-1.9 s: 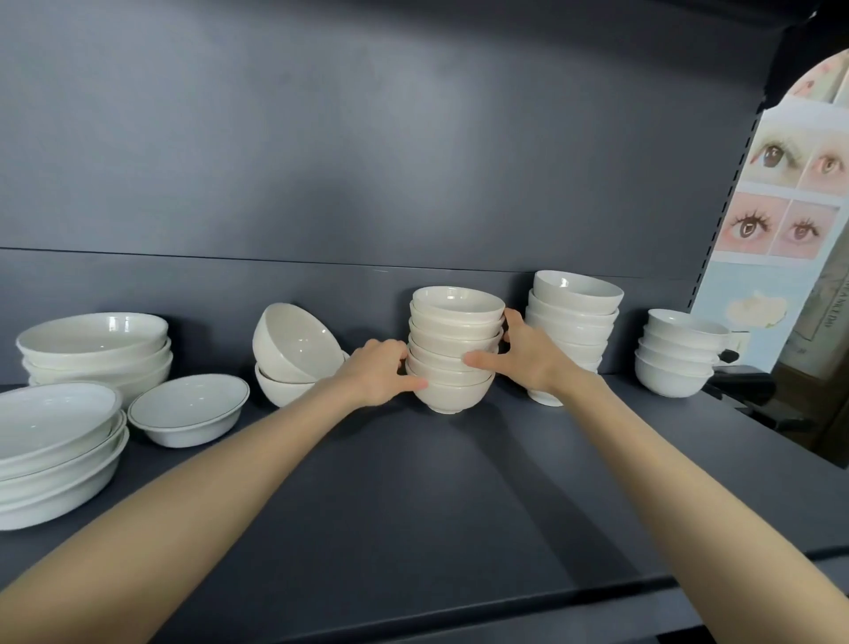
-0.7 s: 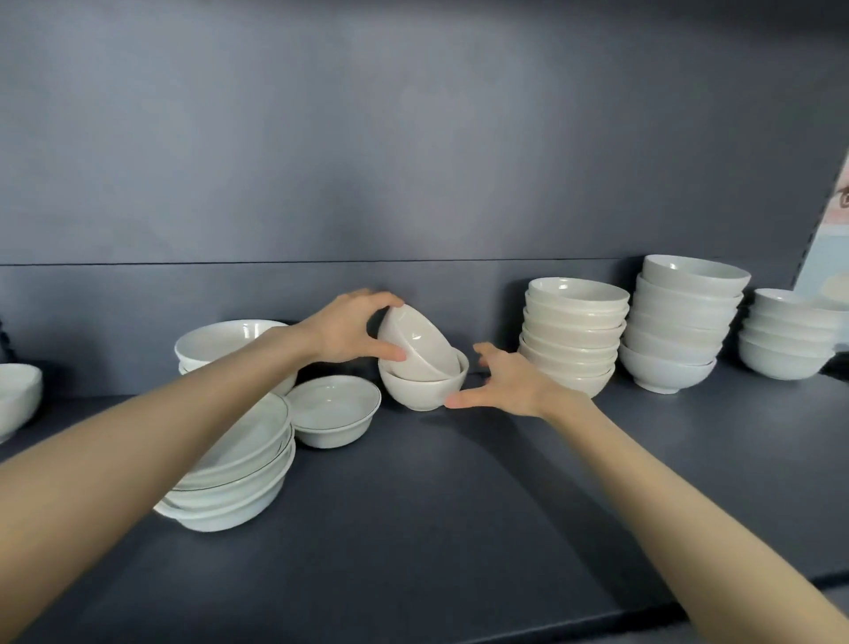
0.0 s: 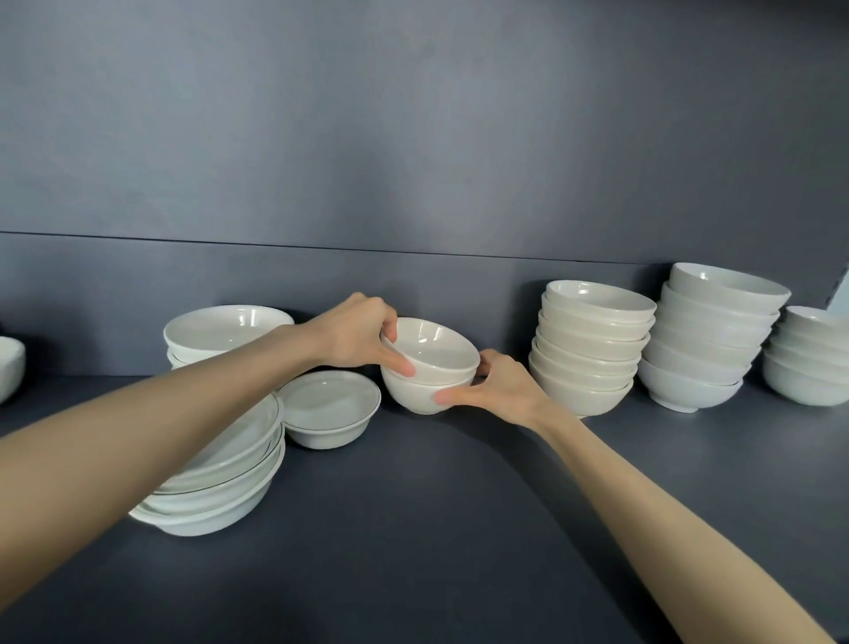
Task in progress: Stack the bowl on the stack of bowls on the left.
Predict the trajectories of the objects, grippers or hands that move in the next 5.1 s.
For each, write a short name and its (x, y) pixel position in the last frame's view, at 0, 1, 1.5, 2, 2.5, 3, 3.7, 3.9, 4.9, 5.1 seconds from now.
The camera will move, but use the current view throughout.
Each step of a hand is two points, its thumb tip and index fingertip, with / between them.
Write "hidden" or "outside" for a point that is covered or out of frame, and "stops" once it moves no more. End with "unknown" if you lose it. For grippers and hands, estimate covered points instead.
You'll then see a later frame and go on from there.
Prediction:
pair of nested cream bowls: (428, 365) (436, 368) (427, 328) (294, 273) (228, 298) (224, 309) stops
left hand: (415, 371)/(388, 344) (415, 395)/(396, 328) (410, 355)/(390, 314) (268, 304)/(225, 230) (192, 320)/(183, 258) (196, 336)/(184, 282) (203, 322)/(196, 285) (201, 320)/(199, 285) (142, 368)/(139, 339) (127, 429)/(136, 393)
right hand: (434, 397)/(455, 366) (443, 405)/(459, 365) (438, 364)/(455, 322) (309, 307)/(344, 265) (234, 334)/(270, 307) (237, 346)/(264, 316) (231, 340)/(260, 315) (236, 341)/(258, 318) (335, 386)/(356, 359) (339, 429)/(358, 391)

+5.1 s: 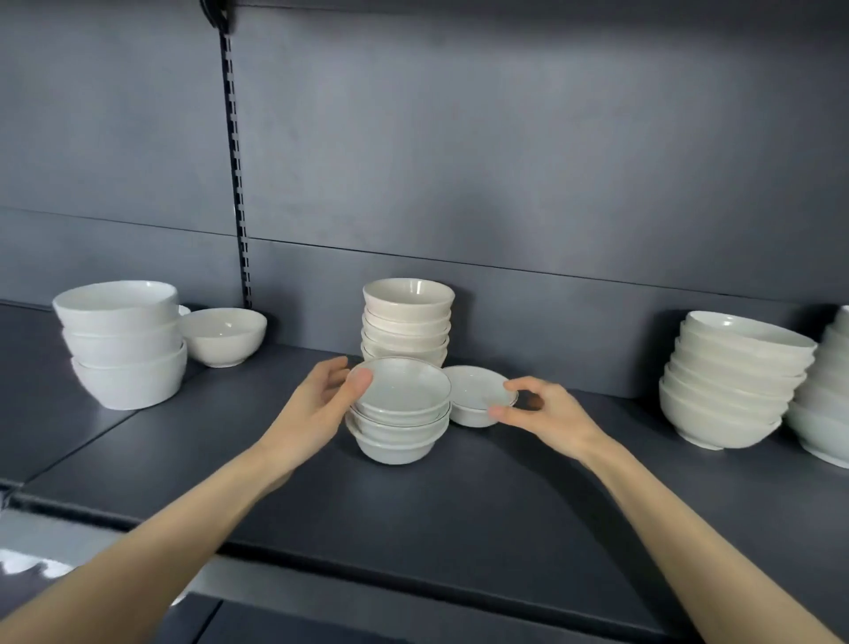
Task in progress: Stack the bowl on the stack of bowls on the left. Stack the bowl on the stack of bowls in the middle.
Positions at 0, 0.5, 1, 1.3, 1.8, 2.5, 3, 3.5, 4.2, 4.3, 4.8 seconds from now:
stack of shallow white dishes: (401, 410) (401, 411) (509, 416) (535, 407) (544, 400) (553, 411) (554, 410) (567, 403) stops
shallow white dish: (478, 394) (491, 391) (529, 344) (550, 355) (556, 355) (567, 364) (566, 365) stops
left hand: (377, 371)/(354, 356) (414, 450)/(380, 380) (512, 454)/(499, 382) (533, 425)/(507, 380) (541, 411)/(527, 375) (541, 431)/(530, 386) (551, 431)/(535, 390) (467, 374)/(456, 334) (61, 316)/(78, 243) (34, 323)/(50, 239) (68, 381)/(87, 304)
right hand: (486, 410)/(499, 385) (499, 406)/(506, 402) (549, 367)/(554, 352) (564, 375)/(572, 360) (565, 377)/(573, 361) (579, 391)/(588, 366) (580, 386)/(595, 359) (553, 358)/(565, 320) (178, 319)/(217, 274) (151, 320)/(191, 274) (89, 340)/(179, 275)

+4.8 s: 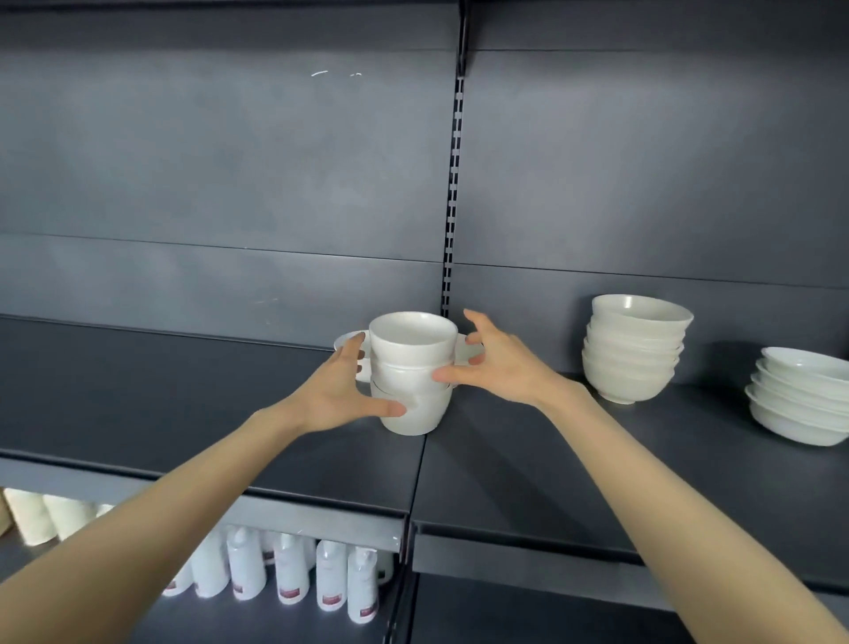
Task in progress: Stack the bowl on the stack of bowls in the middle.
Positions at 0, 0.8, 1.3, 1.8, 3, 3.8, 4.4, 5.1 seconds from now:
stack of three deep white bowls: (410, 373) (475, 367) (703, 407) (736, 407) stops
cream bowl: (466, 351) (466, 351) (466, 351) (466, 351) (466, 351) (440, 354) (490, 311) (663, 273)
left hand: (407, 412)/(375, 337) (487, 423)/(454, 361) (743, 461)/(686, 388) (771, 459)/(746, 399) (472, 352)/(465, 316) (425, 365)/(420, 331) (480, 319)/(469, 276) (670, 275)/(645, 254)
right hand: (430, 373)/(464, 306) (490, 376)/(509, 337) (743, 419)/(743, 382) (784, 419)/(772, 379) (563, 347)/(564, 308) (448, 384)/(481, 363) (494, 335)/(511, 312) (690, 301)/(688, 278)

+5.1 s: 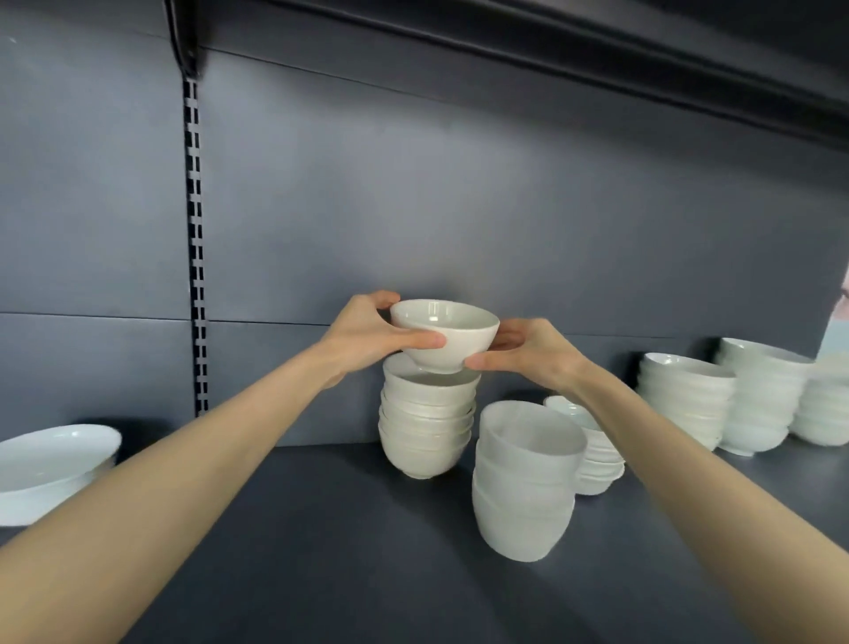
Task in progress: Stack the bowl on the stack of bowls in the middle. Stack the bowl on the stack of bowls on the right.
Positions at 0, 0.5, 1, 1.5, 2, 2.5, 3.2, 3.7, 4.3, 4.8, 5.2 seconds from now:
cream bowl: (444, 333) (437, 353) (435, 361) stops
small white bowl: (50, 471) (50, 471) (50, 471) (50, 471) (50, 471) (50, 471) (32, 473) (105, 420) (433, 485) (753, 489) (767, 431)
left hand: (444, 340)/(419, 315) (441, 362)/(417, 342) (446, 381)/(405, 369) (436, 383)/(413, 363) (361, 363)/(353, 312) (62, 428)/(81, 346) outside (69, 479)/(76, 398) (407, 543)/(395, 434) (747, 544)/(701, 439) (764, 463)/(722, 393)
right hand: (469, 366)/(469, 338) (464, 378)/(458, 360) (465, 382)/(461, 374) (466, 384)/(473, 382) (434, 366)/(435, 320) (192, 409)/(214, 346) (34, 496)/(113, 441) (119, 437)/(168, 400) (470, 503)/(483, 454) (836, 512)/(785, 453) (822, 437)/(798, 405)

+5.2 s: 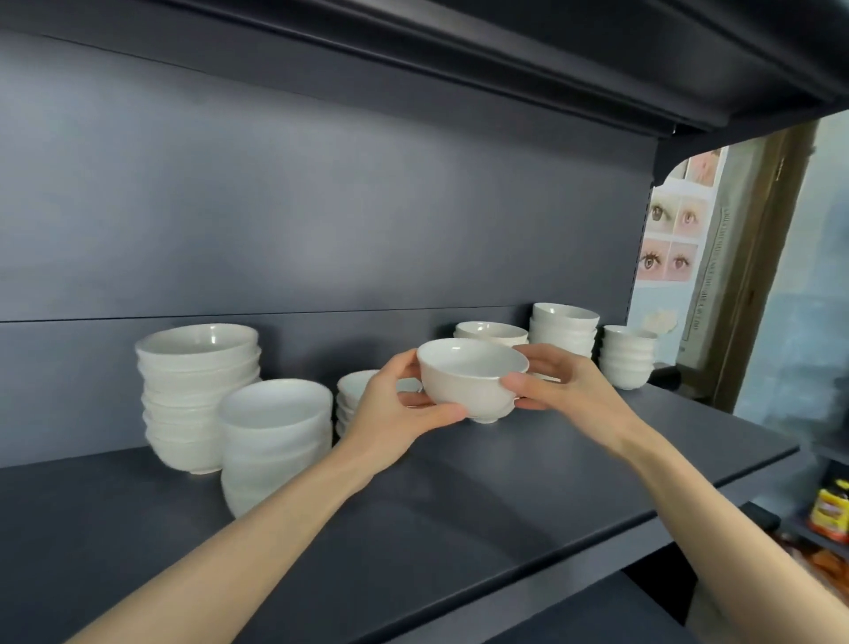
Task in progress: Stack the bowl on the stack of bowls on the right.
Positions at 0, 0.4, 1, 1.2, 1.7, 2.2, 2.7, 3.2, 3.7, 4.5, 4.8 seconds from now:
small white bowl: (472, 378) (539, 332) (672, 317) (687, 317) (680, 316) (647, 316) (640, 325) (636, 327) (633, 327) (640, 327) (640, 327)
left hand: (464, 408)/(442, 348) (538, 359)/(514, 314) (673, 342)/(650, 306) (690, 337)/(668, 308) (678, 333)/(660, 306) (651, 332)/(633, 309) (655, 344)/(618, 319) (646, 352)/(619, 323) (653, 355)/(614, 331) (649, 330)/(624, 304) (629, 317)/(609, 284)
right hand: (502, 377)/(499, 352) (565, 333)/(558, 312) (701, 317)/(684, 304) (713, 317)/(694, 305) (708, 314)/(689, 303) (666, 316)/(653, 305) (655, 326)/(651, 315) (654, 328)/(641, 318) (656, 330)/(639, 317) (663, 319)/(647, 294) (643, 318)/(627, 290)

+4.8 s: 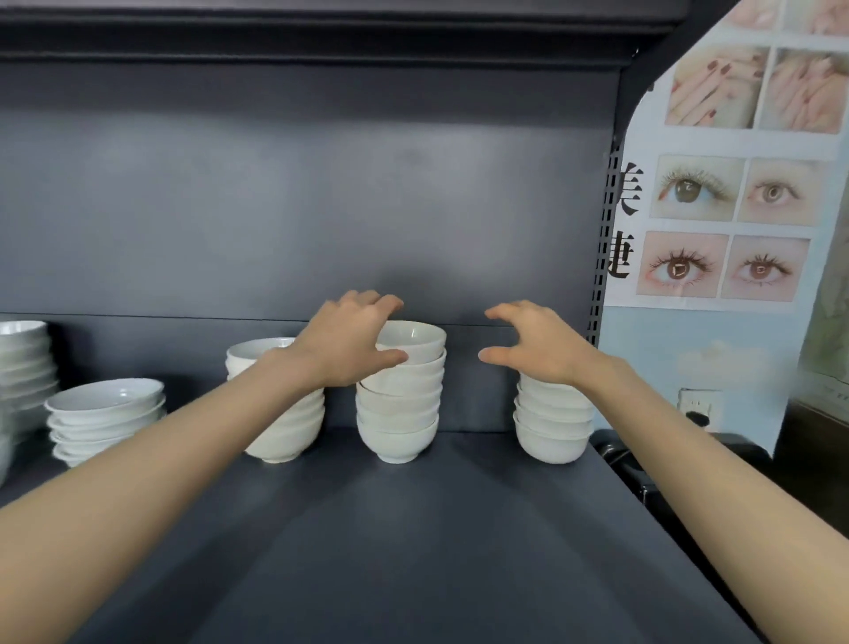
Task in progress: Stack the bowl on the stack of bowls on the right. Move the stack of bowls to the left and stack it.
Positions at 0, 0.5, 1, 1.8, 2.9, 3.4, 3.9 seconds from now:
left hand: (410, 347)/(402, 295) (333, 394)/(333, 335) (380, 440)/(353, 367) (403, 430)/(374, 370) (401, 430)/(373, 371) (400, 431)/(378, 371) (386, 456)/(366, 369)
right hand: (477, 351)/(484, 308) (412, 391)/(430, 344) (406, 390)/(437, 350) (392, 381)/(430, 342) (393, 377)/(425, 364) (393, 376)/(426, 363) (375, 384)/(428, 369)

